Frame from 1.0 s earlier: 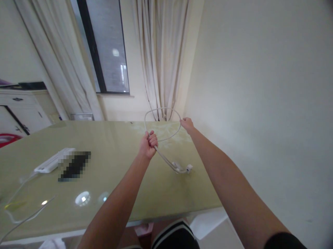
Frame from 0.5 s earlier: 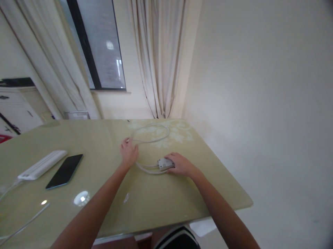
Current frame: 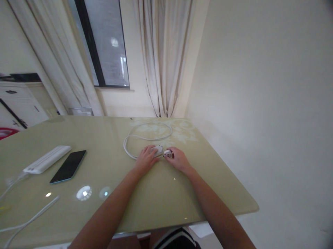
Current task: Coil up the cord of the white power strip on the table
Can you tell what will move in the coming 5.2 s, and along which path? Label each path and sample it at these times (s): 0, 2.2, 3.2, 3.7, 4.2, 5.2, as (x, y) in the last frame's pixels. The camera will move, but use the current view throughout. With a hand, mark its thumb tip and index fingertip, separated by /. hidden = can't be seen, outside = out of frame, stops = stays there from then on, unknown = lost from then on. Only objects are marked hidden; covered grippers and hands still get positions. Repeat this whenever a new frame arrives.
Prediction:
small white power strip with cord: (158, 151) (158, 164) (159, 164) (158, 164) (159, 160) (157, 161)
right hand: (164, 157)/(165, 150) (166, 151)/(162, 147) (166, 147)/(170, 143) (150, 128)/(153, 124) (159, 116)/(157, 123) (187, 107)/(189, 114)

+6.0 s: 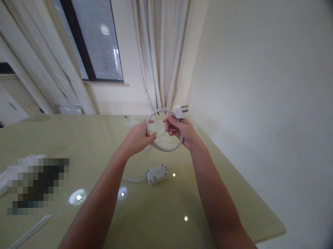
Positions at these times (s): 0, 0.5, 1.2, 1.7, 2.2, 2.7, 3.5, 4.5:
small white power strip with cord: (157, 174) (156, 175) (157, 174) (157, 174) (157, 174) (158, 173) (156, 175) (148, 187)
left hand: (155, 132)/(154, 125) (145, 120)/(148, 112) (129, 112)/(144, 111) (123, 115)/(136, 122) (172, 146)/(171, 144) (133, 104)/(139, 115) (79, 101)/(80, 108) (134, 113)/(134, 122)
right hand: (167, 116)/(166, 122) (157, 131)/(153, 131) (139, 150)/(139, 139) (137, 145)/(145, 133) (164, 120)/(170, 121) (155, 117)/(146, 125) (158, 133)/(162, 130) (158, 154)/(162, 144)

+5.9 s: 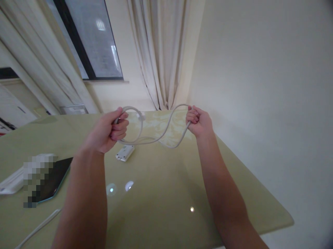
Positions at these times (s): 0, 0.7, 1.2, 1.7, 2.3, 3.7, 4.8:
small white power strip with cord: (125, 153) (124, 152) (127, 153) (125, 154) (127, 156) (135, 152) (133, 159)
left hand: (125, 107)/(121, 119) (140, 115)/(134, 128) (143, 123)/(141, 135) (140, 109)/(144, 124) (156, 125)/(155, 131) (141, 107)/(148, 117) (106, 96)/(111, 105)
right hand: (192, 104)/(193, 106) (223, 89)/(224, 94) (174, 130)/(177, 121) (171, 117)/(170, 109) (153, 120)/(160, 118) (167, 105)/(170, 113) (162, 129)/(154, 126)

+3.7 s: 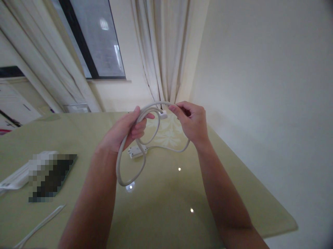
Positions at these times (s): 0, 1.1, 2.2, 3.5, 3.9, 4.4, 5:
small white power strip with cord: (137, 151) (135, 158) (144, 155) (155, 140) (164, 133) (144, 130) (184, 143)
left hand: (143, 107)/(150, 117) (109, 94)/(114, 104) (122, 108)/(126, 119) (124, 109)/(116, 126) (139, 110)/(138, 119) (146, 105)/(144, 116) (129, 101)/(132, 114)
right hand: (169, 105)/(172, 113) (164, 129)/(156, 126) (176, 111)/(171, 104) (166, 133)/(181, 128) (170, 111)/(175, 112) (141, 119)/(145, 127) (137, 140)/(144, 142)

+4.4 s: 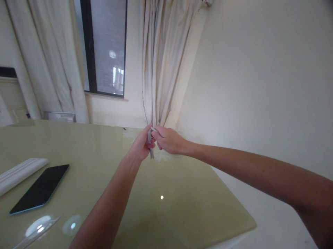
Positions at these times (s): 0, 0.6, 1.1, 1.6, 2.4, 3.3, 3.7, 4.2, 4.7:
small white power strip with cord: (151, 142) (179, 154) (184, 151) (184, 156) (196, 181) (171, 133) (166, 122) (166, 123) (166, 132)
left hand: (154, 124)/(152, 132) (146, 120)/(145, 129) (129, 117)/(126, 123) (143, 123)/(138, 131) (142, 123)/(144, 128) (150, 122)/(150, 130) (156, 125)/(153, 132) (160, 131)/(160, 137) (159, 139)/(159, 145)
right hand: (152, 133)/(152, 139) (143, 149)/(146, 153) (165, 144)/(166, 147) (176, 141)/(178, 143) (149, 148)/(144, 133) (164, 135)/(169, 131) (171, 128)/(169, 123) (163, 135)/(159, 127) (163, 145)/(166, 145)

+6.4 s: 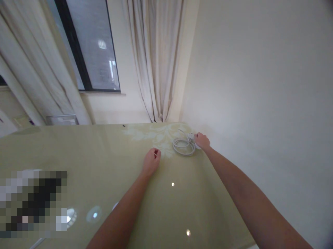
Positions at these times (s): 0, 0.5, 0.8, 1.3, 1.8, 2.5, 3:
small white power strip with cord: (191, 139) (191, 140) (191, 140) (190, 142) (187, 151) (155, 158) (153, 161)
left hand: (159, 151)/(159, 153) (158, 150)/(159, 152) (157, 155)/(157, 155) (154, 171)/(154, 175) (148, 165)/(149, 168) (131, 172)/(131, 169) unknown
right hand: (195, 134)/(196, 137) (181, 163)/(184, 166) (178, 163)/(183, 165) (175, 150)/(180, 141) (167, 167)/(169, 164) (146, 197)/(147, 186) (153, 170)/(158, 176)

